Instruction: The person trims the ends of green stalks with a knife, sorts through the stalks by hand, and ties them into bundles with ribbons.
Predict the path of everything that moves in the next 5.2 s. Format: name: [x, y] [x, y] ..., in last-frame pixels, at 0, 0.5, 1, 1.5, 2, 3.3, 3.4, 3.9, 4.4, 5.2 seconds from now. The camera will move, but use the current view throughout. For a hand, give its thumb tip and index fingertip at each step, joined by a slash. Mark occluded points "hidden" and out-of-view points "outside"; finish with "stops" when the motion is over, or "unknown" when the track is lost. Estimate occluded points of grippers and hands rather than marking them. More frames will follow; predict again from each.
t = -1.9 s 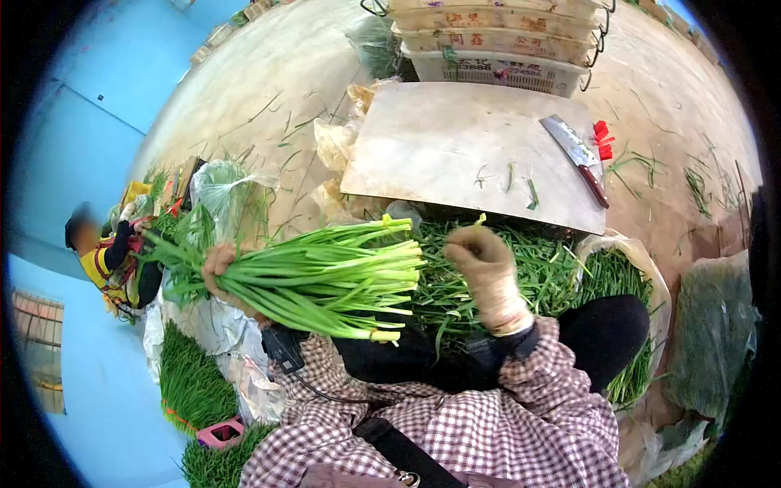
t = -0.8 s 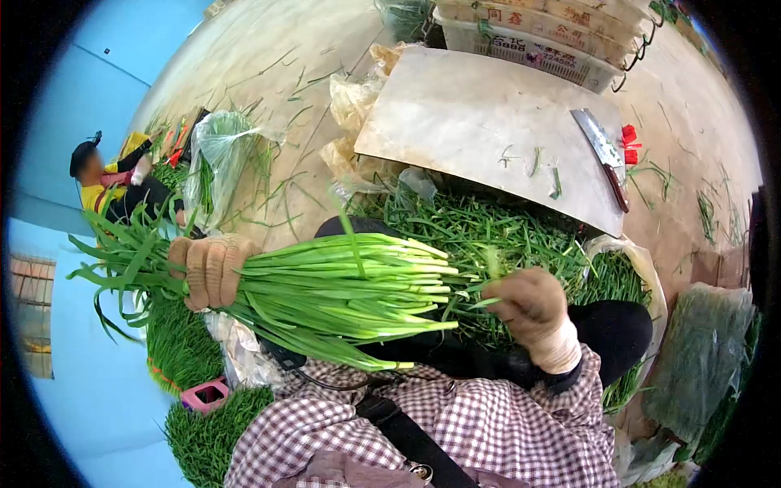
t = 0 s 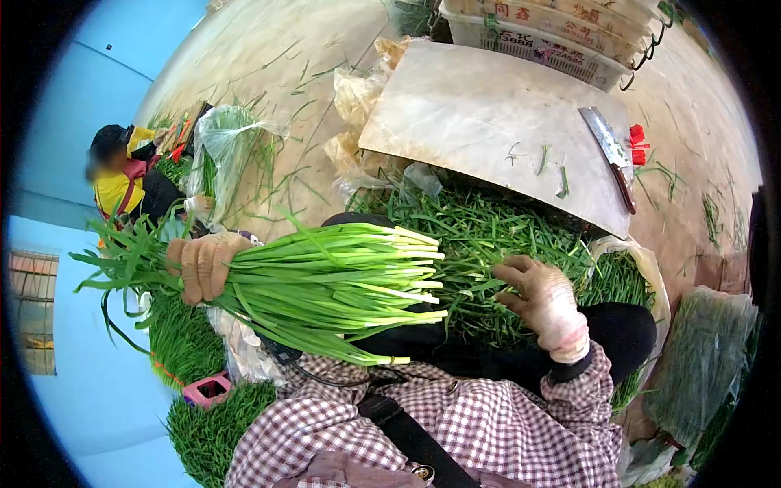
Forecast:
bunch of green chives: [287, 281] [293, 260] [310, 236] [314, 236] [319, 238] [320, 233] [321, 235] [306, 234] [310, 236] [302, 240]
left hand: [184, 295]/[179, 275] [185, 250]/[185, 255] [253, 233]/[258, 232] [256, 231]/[263, 232] [249, 235]/[258, 233] [243, 229]/[252, 231] [242, 229]/[250, 234] [229, 228]/[242, 227] [233, 229]/[246, 225] [231, 239]/[243, 235]
right hand: [511, 293]/[505, 283] [481, 267]/[474, 247] [474, 206]/[472, 194] [376, 264]/[389, 236] [540, 229]/[527, 233] [418, 267]/[421, 259] [438, 252]/[434, 255] [368, 275]/[375, 265] [527, 283]/[524, 282] [495, 278]/[490, 264]

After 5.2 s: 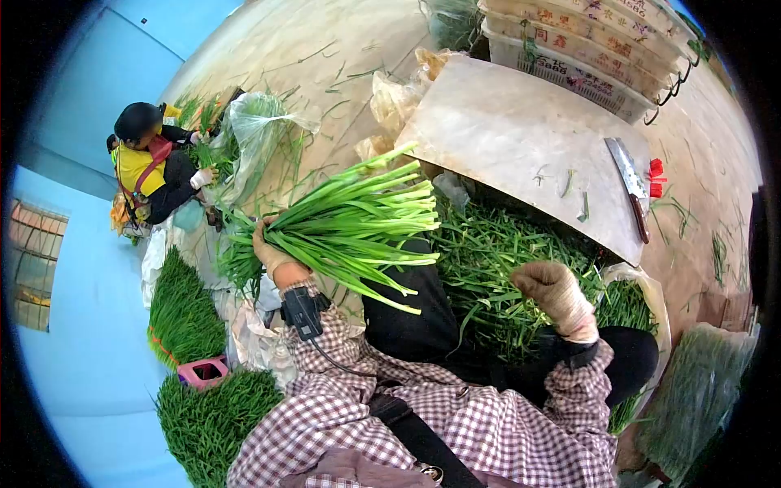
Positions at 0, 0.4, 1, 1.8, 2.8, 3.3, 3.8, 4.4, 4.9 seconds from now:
bunch of green chives: [330, 232] [337, 230] [332, 234] [371, 167] [432, 158] [430, 163] [404, 157] [484, 128] [478, 128]
red ribbon: hidden hidden hidden hidden [666, 185] [676, 173] [660, 99] [515, 156] [518, 140]
left hand: [258, 221]/[270, 219] [261, 210]/[268, 216] [235, 192]/[235, 194] [261, 133]/[268, 122] [377, 90]/[380, 94] [359, 99]/[366, 103] [334, 90]/[343, 94] [434, 92]/[443, 96] [442, 101]/[448, 106]
right hand: [515, 289]/[511, 276] [489, 260]/[486, 245] [520, 241]/[523, 213] [585, 187]/[596, 176] [678, 188]/[674, 191] [690, 176]/[689, 175] [713, 106]/[706, 97] [537, 109]/[531, 110] [549, 106]/[548, 84]

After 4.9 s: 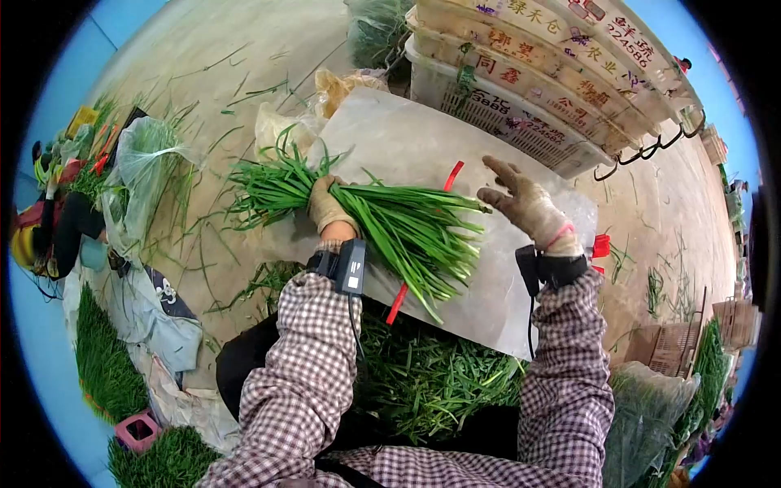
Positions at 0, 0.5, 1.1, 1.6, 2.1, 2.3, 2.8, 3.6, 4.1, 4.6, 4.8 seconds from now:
bunch of green chives: [372, 213] [358, 210] [346, 219] [360, 219] [344, 222] [357, 218] [362, 218] [372, 222] [377, 225] [416, 246] [440, 272]
left hand: [326, 175]/[334, 183] [334, 172]/[339, 180] [403, 250]/[405, 177] [390, 260]/[413, 183] [380, 255]/[399, 182] [382, 264]/[399, 183] [410, 269]/[430, 200] [407, 259]/[429, 215] [410, 258]/[427, 222] [380, 264]/[431, 199] [406, 247]/[454, 200]
right hand: [477, 202]/[484, 161] [421, 268]/[423, 200] [424, 272]/[435, 210] [422, 235]/[428, 210] [442, 193]/[436, 195] [479, 321]/[459, 287] [457, 207]/[459, 203] [495, 270]/[495, 239] [471, 306]/[465, 295] [577, 483]/[591, 474] [522, 486]/[541, 480]

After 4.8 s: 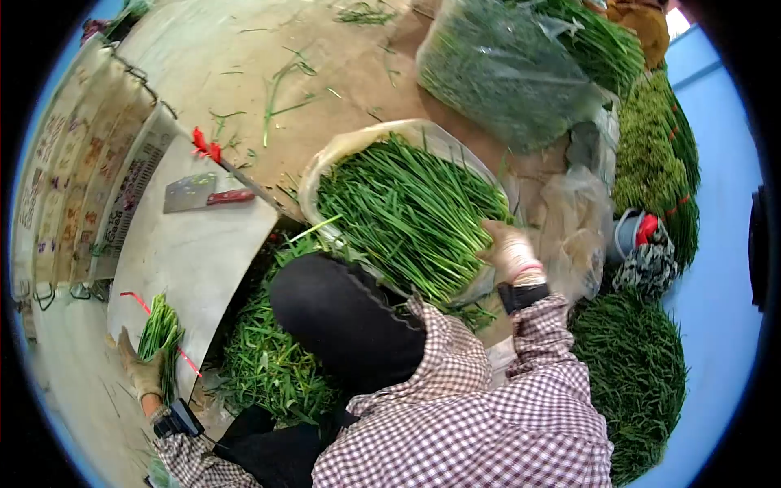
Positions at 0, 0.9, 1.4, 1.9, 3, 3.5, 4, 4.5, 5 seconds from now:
bunch of green chives: [159, 342] [158, 361] stops
bunch of green chives: hidden [404, 247] [413, 233] [415, 211] [402, 214] [416, 242] [310, 246] [105, 257] [190, 256]
left hand: [156, 352]/[122, 325] [398, 224]/[393, 161] [442, 240]/[437, 245] [427, 238]/[437, 248] [428, 250]/[428, 247] [419, 316]/[429, 301] [329, 412]/[354, 345] [127, 361]/[169, 316] [239, 314]/[240, 299]
right hand: [480, 251]/[487, 219] [452, 283]/[466, 246] [458, 276]/[464, 238] [436, 278]/[452, 233] [470, 280]/[465, 246] [457, 241]/[451, 224] [378, 260]/[355, 269] [169, 280]/[163, 289] [257, 289]/[255, 272]

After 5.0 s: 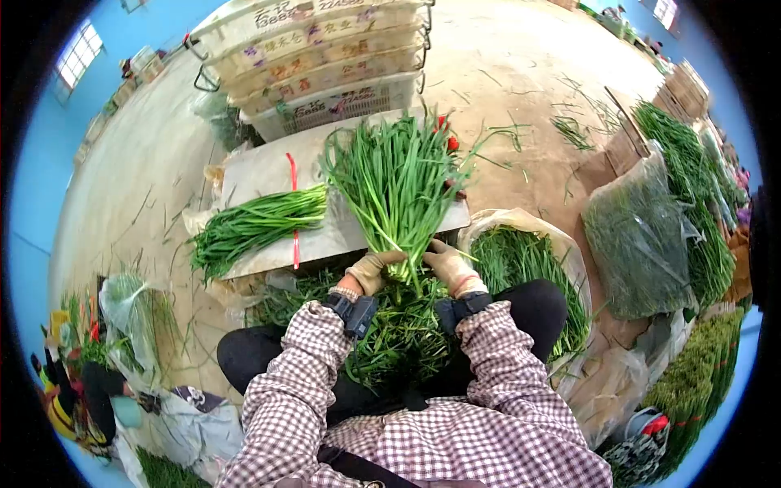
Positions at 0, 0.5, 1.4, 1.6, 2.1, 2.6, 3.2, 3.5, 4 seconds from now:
single chive leaf: hidden hidden hidden hidden hidden [376, 123] [371, 22] [366, 100] hidden
left hand: [401, 255]/[404, 248] [347, 262]/[332, 240] [374, 197]/[358, 186] [364, 203]/[350, 196] [365, 204]/[349, 199] [358, 204]/[328, 201] [389, 242]/[366, 222] [301, 253]/[299, 240] [332, 232]/[330, 228]
right hand: [421, 253]/[423, 243] [454, 207]/[459, 209] [405, 145]/[407, 140] [378, 155]/[375, 154] [371, 163]/[384, 164] [367, 135]/[372, 134] outside [433, 8]/[387, 21] [446, 210]/[457, 199]

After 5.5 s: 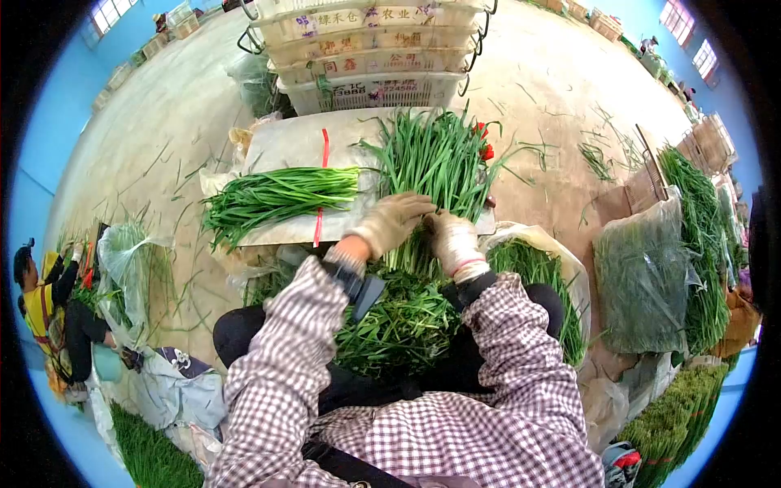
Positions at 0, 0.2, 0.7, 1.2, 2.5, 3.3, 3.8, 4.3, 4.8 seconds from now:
bunch of green chives: [430, 181] [433, 177] [437, 192] [429, 185] [438, 102] [281, 265] [202, 314] [177, 300] [195, 303]
left hand: [417, 226]/[429, 212] [429, 220]/[446, 212] [412, 213]/[425, 202] [402, 172]/[375, 167] [464, 169]/[428, 112] [206, 220]/[216, 191] [114, 315]/[93, 267] [69, 312]/[57, 289] [91, 300]/[80, 268]
right hand: [434, 234]/[431, 220] [427, 247]/[424, 239] [439, 312]/[434, 283] [460, 187]/[469, 190] [424, 183]/[436, 135] [472, 235]/[479, 202] [356, 317]/[330, 282] [395, 288]/[386, 272] [363, 305]/[358, 289]

